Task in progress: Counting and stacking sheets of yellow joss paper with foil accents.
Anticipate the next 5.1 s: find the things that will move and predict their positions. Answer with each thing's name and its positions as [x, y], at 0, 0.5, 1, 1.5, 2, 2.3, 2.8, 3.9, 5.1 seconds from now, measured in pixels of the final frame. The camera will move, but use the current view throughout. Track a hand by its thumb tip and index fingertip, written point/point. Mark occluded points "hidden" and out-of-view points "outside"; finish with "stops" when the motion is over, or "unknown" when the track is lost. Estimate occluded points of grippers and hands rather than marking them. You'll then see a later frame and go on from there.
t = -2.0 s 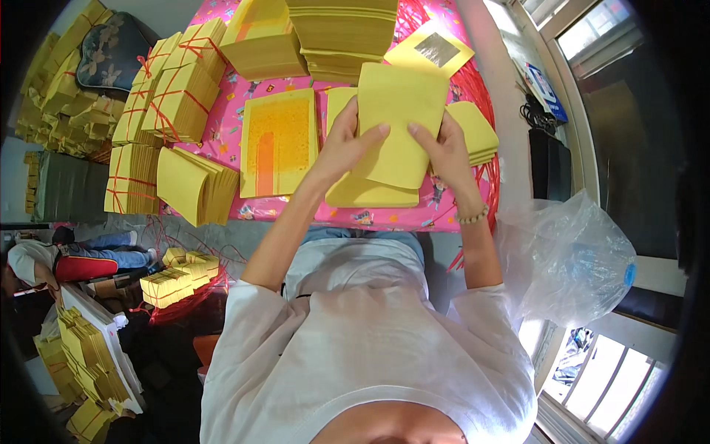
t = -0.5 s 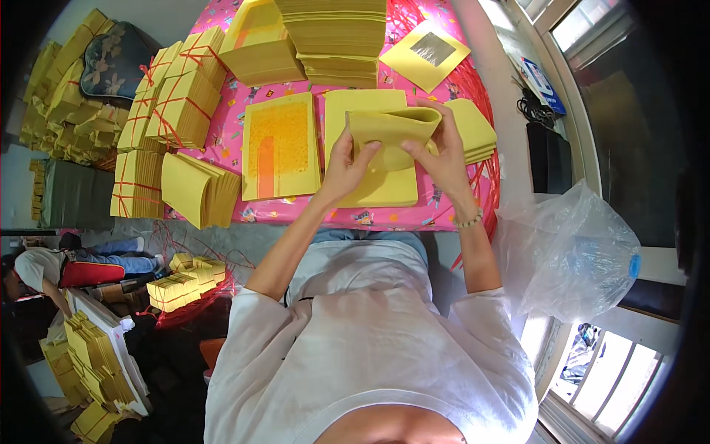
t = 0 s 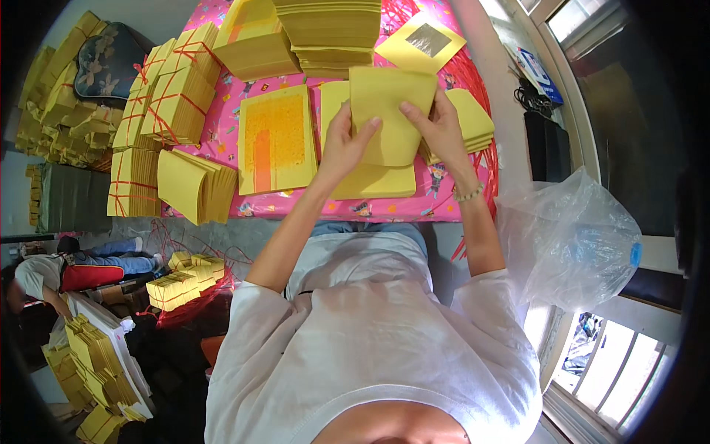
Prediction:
batch of yellow joss paper sheets: [390, 113] [398, 117] [398, 129] [394, 142] [391, 147] [394, 139] [389, 124] [447, 123] [448, 117]
left hand: [378, 119]/[374, 96] [388, 109]/[387, 104] [386, 125]/[383, 102] [384, 138]/[382, 112] [382, 138]/[382, 117] [386, 130]/[386, 109] [382, 120]/[380, 102] [436, 117]/[427, 99] [404, 197]/[400, 166]
right hand: [404, 101]/[406, 84] [410, 98]/[403, 93] [423, 106]/[409, 104] [425, 126]/[412, 129] [412, 155]/[401, 157] [414, 160]/[404, 162] [415, 171]/[408, 168] [479, 126]/[478, 130] [436, 161]/[436, 158]

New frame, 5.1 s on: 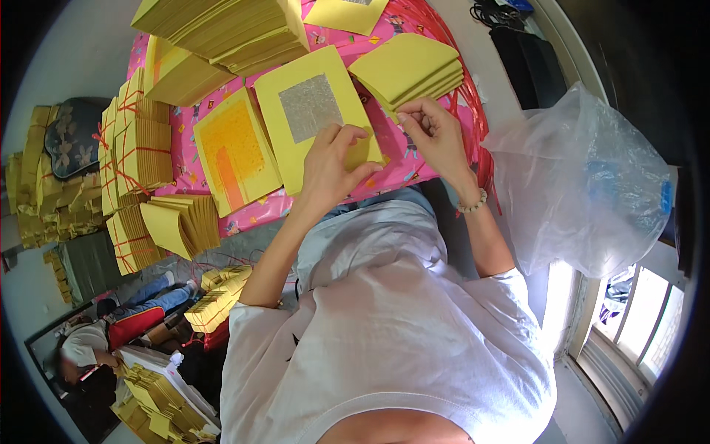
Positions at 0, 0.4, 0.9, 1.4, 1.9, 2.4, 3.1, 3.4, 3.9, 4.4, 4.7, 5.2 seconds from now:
left hand: [378, 169]/[363, 137] [372, 168]/[357, 143] [368, 161]/[352, 149] [358, 157]/[348, 153] [346, 162]/[337, 162] [345, 149]/[339, 153] [351, 148]/[347, 154] [355, 146]/[351, 151] [359, 145]/[353, 153] [362, 144]/[351, 153] [351, 137]/[344, 131] [348, 140]/[358, 133]
right hand: [402, 118]/[402, 115] [385, 154]/[384, 147] [382, 156]/[375, 143] [383, 157]/[378, 146] [375, 150]/[370, 128] [356, 162]/[352, 126] [365, 153]/[354, 124] [367, 152]/[356, 123] [369, 150]/[358, 121] [368, 148]/[359, 121] [388, 139]/[379, 121] [386, 165]/[386, 148]

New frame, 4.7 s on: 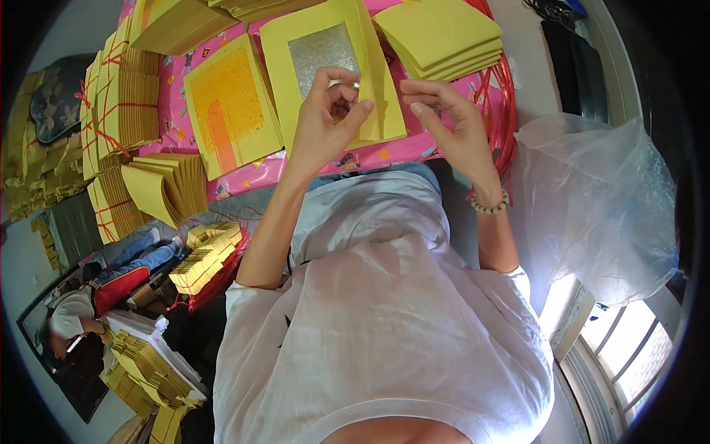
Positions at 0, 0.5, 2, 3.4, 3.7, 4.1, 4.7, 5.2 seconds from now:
batch of yellow joss paper sheets: [325, 69] [327, 67] [327, 70] [324, 68] [323, 67] [323, 68] [330, 60] [299, 57]
left hand: [371, 101]/[363, 93] [365, 104]/[377, 96] [387, 117]/[369, 99] [379, 117]/[367, 101] [387, 121]/[371, 98] [370, 116]/[352, 76] [387, 145]/[365, 82] [295, 101]/[291, 74]
right hand: [414, 110]/[406, 87] [405, 137]/[407, 118] [404, 138]/[407, 116] [395, 142]/[395, 99] [411, 130]/[397, 90] [369, 60]/[380, 42] [370, 55]/[367, 44] [363, 22]/[345, 17]

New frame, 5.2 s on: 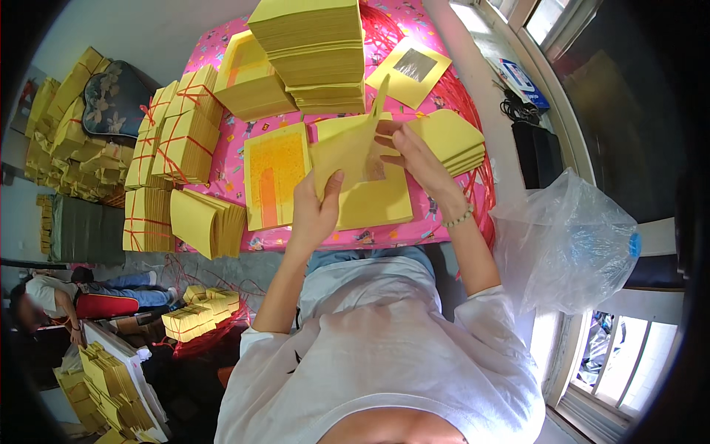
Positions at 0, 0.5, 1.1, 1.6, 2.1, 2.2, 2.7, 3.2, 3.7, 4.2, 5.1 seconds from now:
batch of yellow joss paper sheets: [348, 150] [368, 163] [369, 157] [376, 150] [382, 152] [382, 151] [393, 164] [386, 171] [384, 172] [384, 166] [381, 162]
left hand: [341, 180]/[341, 160] [356, 173]/[345, 150] [367, 168]/[341, 140] [361, 137]/[362, 128] [368, 144]/[369, 133] [369, 145]/[368, 131] [375, 159]/[363, 130] [372, 161]/[363, 134] [370, 161]/[362, 135] [371, 151]/[368, 134] [372, 150]/[367, 132]
right hand: [393, 133]/[379, 126] [372, 186]/[373, 149] [372, 179]/[375, 149] [382, 148]/[382, 135] [389, 153]/[388, 136] [391, 157]/[391, 138] [403, 164]/[401, 146] [412, 144]/[403, 140] [409, 156]/[401, 159] [402, 164]/[394, 162] [408, 191]/[401, 187]

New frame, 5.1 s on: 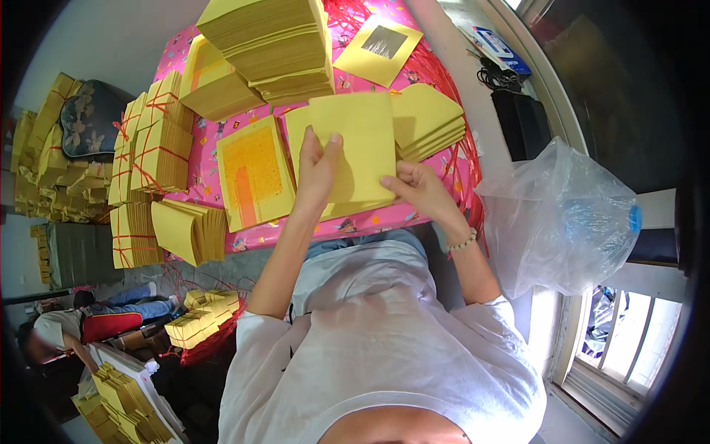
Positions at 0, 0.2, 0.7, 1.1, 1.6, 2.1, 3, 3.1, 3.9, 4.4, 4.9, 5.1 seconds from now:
batch of yellow joss paper sheets: [353, 148] [376, 175] [406, 125] [414, 114] [421, 122] [414, 113] stops
batch of yellow joss paper sheets: [297, 131] [297, 131] [297, 131] [297, 131] [297, 131] [297, 131] [347, 149] [346, 148] [340, 147] stops
left hand: [342, 136]/[336, 118] [364, 161]/[362, 139] [385, 116]/[378, 105] [400, 105]/[390, 96] [399, 108]/[394, 90] [397, 194]/[381, 170] [362, 195]/[354, 186] [360, 195]/[355, 188] [360, 194]/[358, 191] [366, 198]/[363, 195] stops
right hand: [385, 175]/[378, 171] [409, 142]/[400, 141] [441, 112]/[439, 109] [446, 107]/[457, 105] [444, 119]/[462, 111] [452, 110]/[463, 105] [387, 191]/[385, 178] [384, 193]/[382, 177] [382, 195]/[381, 185] [384, 196]/[382, 186] [377, 211]/[381, 184] [376, 212]/[382, 185]

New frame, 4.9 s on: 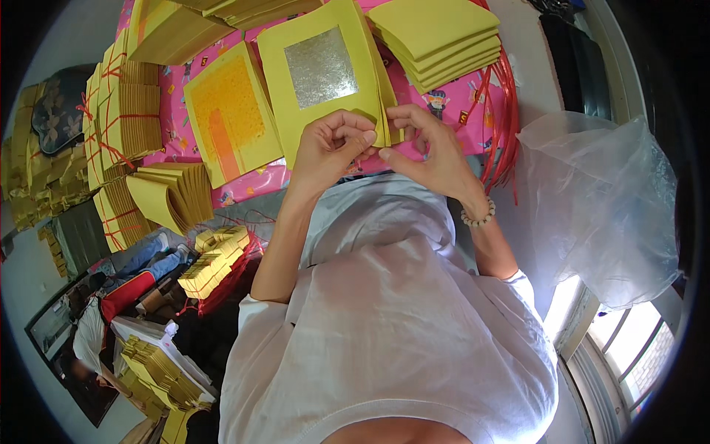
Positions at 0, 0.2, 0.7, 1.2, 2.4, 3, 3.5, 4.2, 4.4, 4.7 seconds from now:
left hand: [372, 133]/[371, 130] [374, 133]/[372, 129] [373, 132]/[371, 129] [371, 134]/[370, 129] [378, 151]/[374, 130] [384, 147]/[376, 128] [381, 136]/[374, 128] [371, 120]/[361, 117] stops
right hand: [388, 151]/[392, 114] [387, 152]/[393, 115] [388, 152]/[392, 116] [390, 150]/[393, 117] [390, 148]/[393, 116] [393, 147]/[393, 118] [393, 147]/[393, 118] [394, 154]/[393, 120] [405, 148]/[403, 118] [404, 143]/[405, 124]

